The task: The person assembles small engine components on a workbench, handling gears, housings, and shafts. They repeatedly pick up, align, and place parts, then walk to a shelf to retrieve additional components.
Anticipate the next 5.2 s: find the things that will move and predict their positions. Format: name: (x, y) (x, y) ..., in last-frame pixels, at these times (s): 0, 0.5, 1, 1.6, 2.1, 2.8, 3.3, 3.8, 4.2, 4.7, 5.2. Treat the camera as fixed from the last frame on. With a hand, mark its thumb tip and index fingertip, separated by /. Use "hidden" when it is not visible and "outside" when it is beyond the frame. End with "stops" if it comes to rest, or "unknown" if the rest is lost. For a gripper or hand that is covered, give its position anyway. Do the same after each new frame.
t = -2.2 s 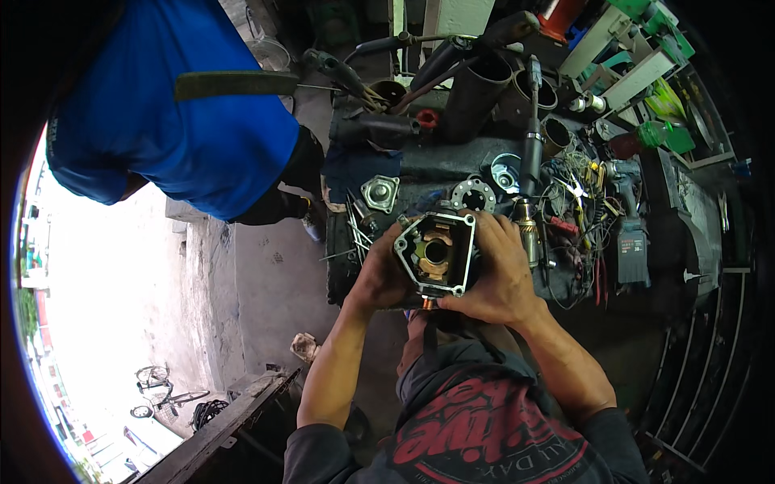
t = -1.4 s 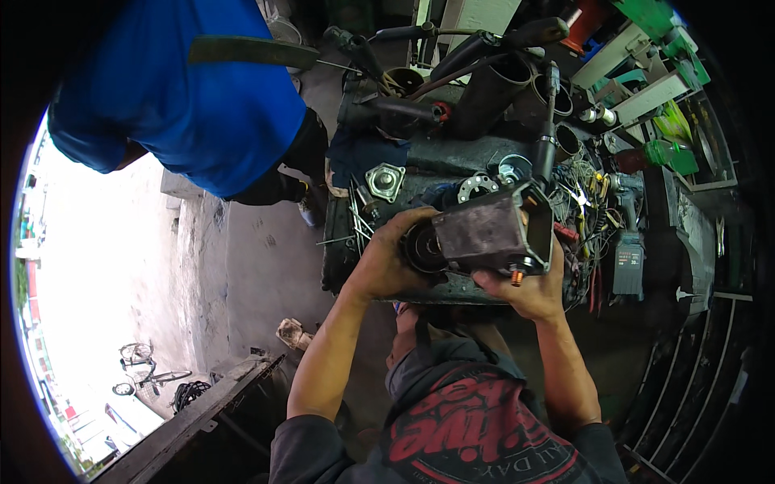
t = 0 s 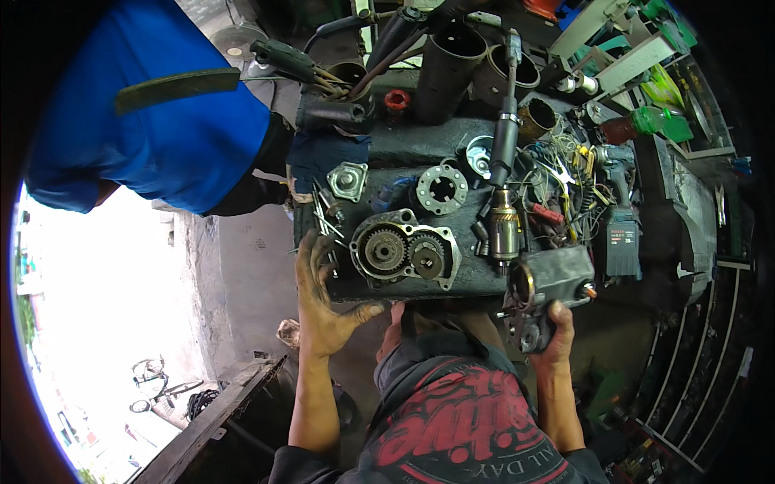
grey metal starter solenoid housing with copper terminal: (551, 288) (492, 261) (510, 262) (526, 290) (485, 284) (467, 250) (483, 241) (476, 243) stops
cast metal gear housing with large gear and pinion shaft: (404, 250) (404, 250) (404, 250) (404, 250) (401, 253) (322, 275) (408, 257) (416, 255) (423, 253) stops
small steel idler gear: (426, 254) (426, 254) (426, 254) (426, 254) (425, 256) (343, 273) (434, 256) (439, 253) (450, 251) stops
flat round metal washer: (426, 260) (426, 260) (426, 260) (426, 260) (426, 263) (345, 280) (453, 278) (465, 270) (472, 271) hidden hidden
left hand: (387, 314)/(308, 230) (382, 315)/(314, 252) (385, 312)/(381, 308) (350, 310)/(308, 273) (394, 285)/(367, 220) (343, 304)/(276, 253) (411, 289)/(379, 230) (407, 289)/(378, 224) (410, 286)/(382, 227) (410, 287)/(387, 225) (406, 284)/(386, 219)
right hand: (555, 303)/(531, 279) (505, 257)/(482, 255) (540, 253)/(497, 246) (532, 308)/(520, 281) (482, 301)/(484, 275) (461, 260)/(476, 257) (467, 264)/(491, 265) (467, 298)/(487, 260) (445, 290)/(466, 254) (467, 258)/(464, 249) (477, 231)/(466, 226)

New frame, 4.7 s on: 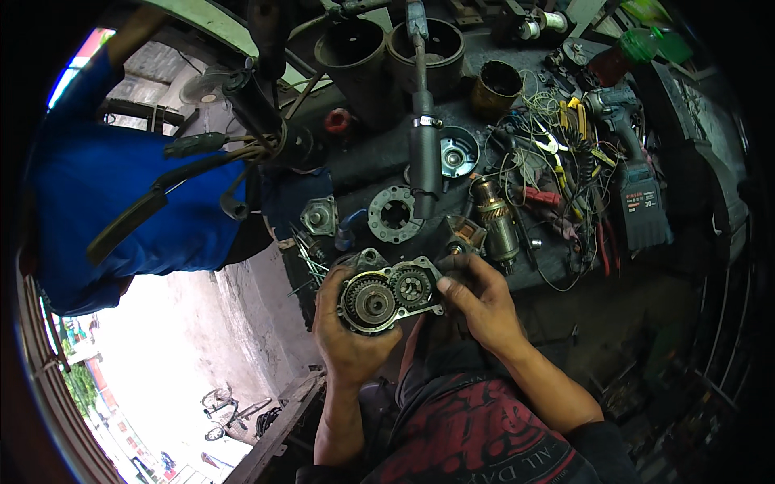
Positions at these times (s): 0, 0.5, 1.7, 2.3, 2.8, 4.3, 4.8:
cast metal gear housing with large gear and pinion shaft: (387, 292) (385, 293) (370, 351) (315, 376) (306, 392) (309, 331) (305, 327)
small steel idler gear: (412, 287) (407, 289) (395, 324) (396, 353) hidden hidden hidden
left hand: (389, 319)/(347, 268) (384, 317)/(342, 265) (397, 344)/(401, 293) (315, 382)/(282, 327) (285, 386)/(275, 365) (272, 320)/(271, 311) (264, 321)/(270, 311)
right hand: (439, 282)/(440, 268) (448, 248)/(436, 243) (376, 300)/(354, 299) (376, 332)/(379, 346) (308, 294)/(309, 286) (360, 371)/(354, 352) (333, 361)/(344, 349)

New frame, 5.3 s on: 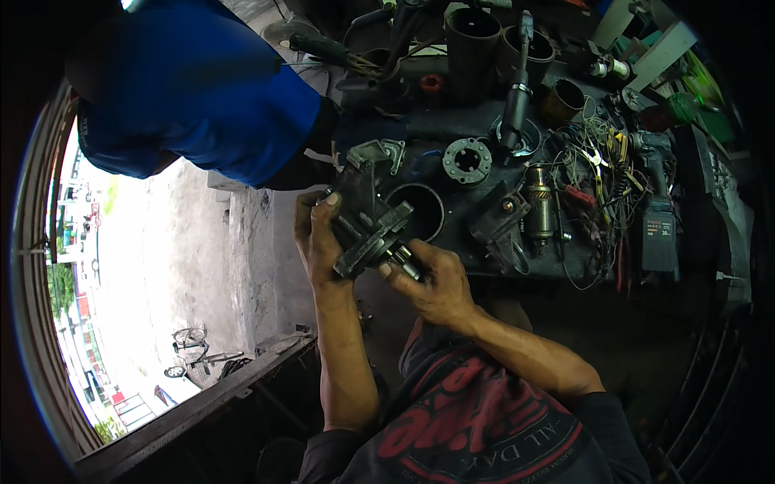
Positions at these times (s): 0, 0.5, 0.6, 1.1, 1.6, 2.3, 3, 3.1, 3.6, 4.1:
cast metal gear housing with large gear and pinion shaft: (367, 218) (372, 219) (371, 220) (366, 215) (377, 214) (374, 207) (395, 198) (393, 192) (429, 204) (429, 212)
left hand: (329, 194)/(335, 196) (337, 195)/(322, 184) (334, 194)/(322, 184) (324, 192)/(330, 185) (336, 185)/(341, 186) (335, 184)/(330, 179) (387, 194)/(339, 173) (407, 204)/(351, 174) (436, 235)/(397, 189) (429, 259)/(379, 183)
right hand: (381, 270)/(408, 273) (384, 272)/(392, 274) (389, 270)/(390, 275) (397, 273)/(397, 273) (407, 275)/(409, 278) (400, 263)/(399, 265) (476, 271)/(478, 256) (509, 266)/(525, 252) (488, 252)/(527, 228) (489, 259)/(526, 233)

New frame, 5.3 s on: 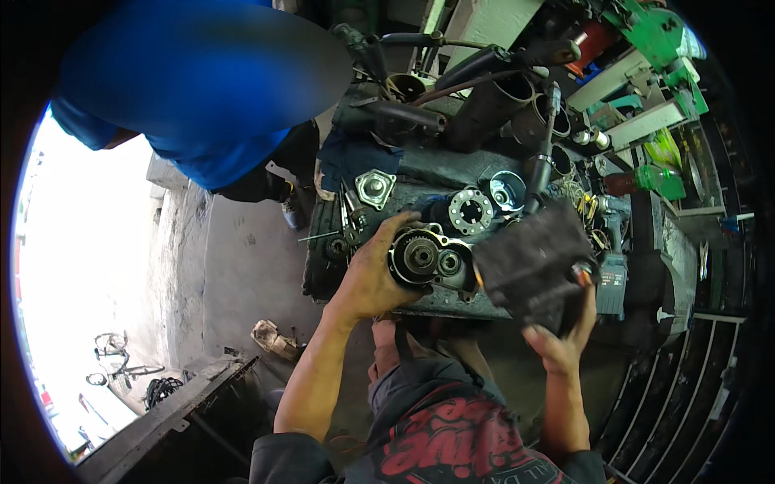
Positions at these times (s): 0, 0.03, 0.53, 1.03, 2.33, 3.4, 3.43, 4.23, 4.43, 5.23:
grey metal starter solenoid housing with copper terminal: (535, 266) (527, 258) (447, 244) (436, 259) (410, 261) (441, 259) (442, 256) (433, 257) stops
cast metal gear housing with large gear and pinion shaft: (432, 258) (430, 258) (403, 275) (403, 275) (414, 258) (439, 260) (438, 259) (392, 255) stops
left hand: (425, 289)/(413, 215) (426, 292)/(413, 213) (437, 269)/(421, 184) (426, 297)/(417, 212) (438, 292)/(416, 213) (440, 293)/(424, 214) (439, 293)/(423, 214) (334, 207)/(332, 191) (345, 209)/(318, 175) (348, 226)/(350, 203)
right hand: (525, 333)/(572, 262) (517, 321)/(566, 248) (462, 290)/(504, 201) (461, 300)/(478, 219) (442, 297)/(410, 201) (425, 311)/(426, 175) (417, 310)/(428, 161) (487, 226)/(491, 183) (480, 221)/(483, 164) (457, 274)/(455, 256)

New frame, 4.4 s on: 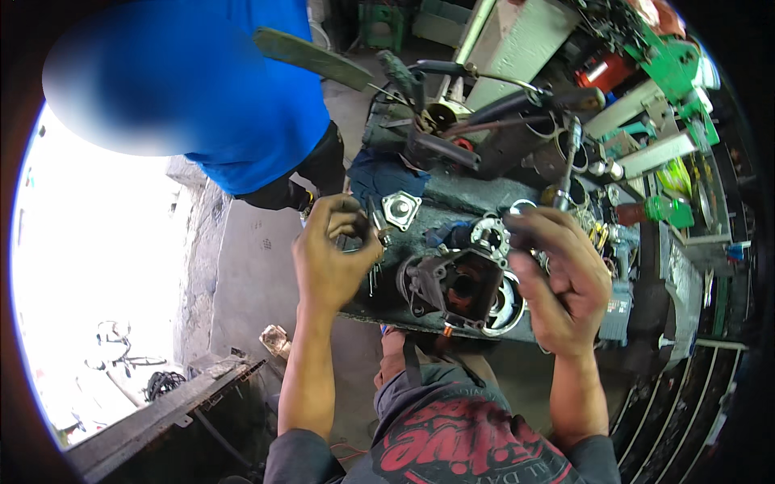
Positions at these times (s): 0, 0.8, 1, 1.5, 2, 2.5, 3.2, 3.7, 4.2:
solenoid plunger with copper disc and spring: (381, 234) (381, 234) (381, 234) (381, 234) (386, 236) (387, 236) (385, 245) (536, 292) (517, 295)
left hand: (377, 234)/(353, 200) (372, 247)/(375, 224) (380, 240)/(377, 221) (383, 242)/(383, 217) (390, 249)/(388, 222) (395, 247)/(388, 221) (379, 254)/(361, 218) (446, 254)/(432, 213) (381, 269)/(378, 254)
right hand: (508, 260)/(515, 210) (480, 303)/(481, 288) (477, 308)/(471, 289) (482, 306)/(481, 289) (480, 320)/(473, 302) (477, 313)/(477, 296) (482, 323)/(471, 271) (523, 311)/(539, 258) (513, 308)/(527, 269)

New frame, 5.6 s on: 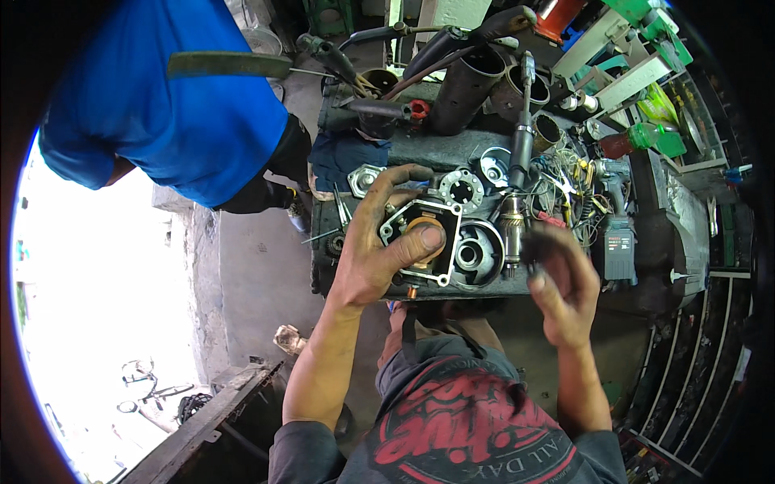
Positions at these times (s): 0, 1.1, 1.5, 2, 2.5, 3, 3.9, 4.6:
grey metal starter solenoid housing with copper terminal: (424, 244) (352, 193) (381, 184) (370, 179) (370, 176) (374, 169) (365, 173) (362, 175)
cast metal gear housing with large gear and pinion shaft: hidden (388, 215) (401, 226) (395, 229) (406, 224) (409, 224) (397, 228) (396, 225)
solenoid plunger with copper disc and spring: (423, 240) (281, 167) (314, 154) (344, 143) (350, 142) (356, 137) hidden hidden
left hand: (441, 239)/(422, 173) (273, 156)/(319, 141) (346, 142)/(368, 145) (325, 141)/(361, 137) (331, 145)/(362, 148) (333, 160)/(357, 154) (377, 175)/(347, 152) (365, 162)/(347, 156)
right hand: (526, 278)/(536, 230) (407, 277)/(442, 187) (414, 232)/(454, 199) (396, 305)/(448, 227) (404, 288)/(455, 217) (402, 285)/(454, 215) (393, 282)/(446, 216) (389, 280)/(455, 227)

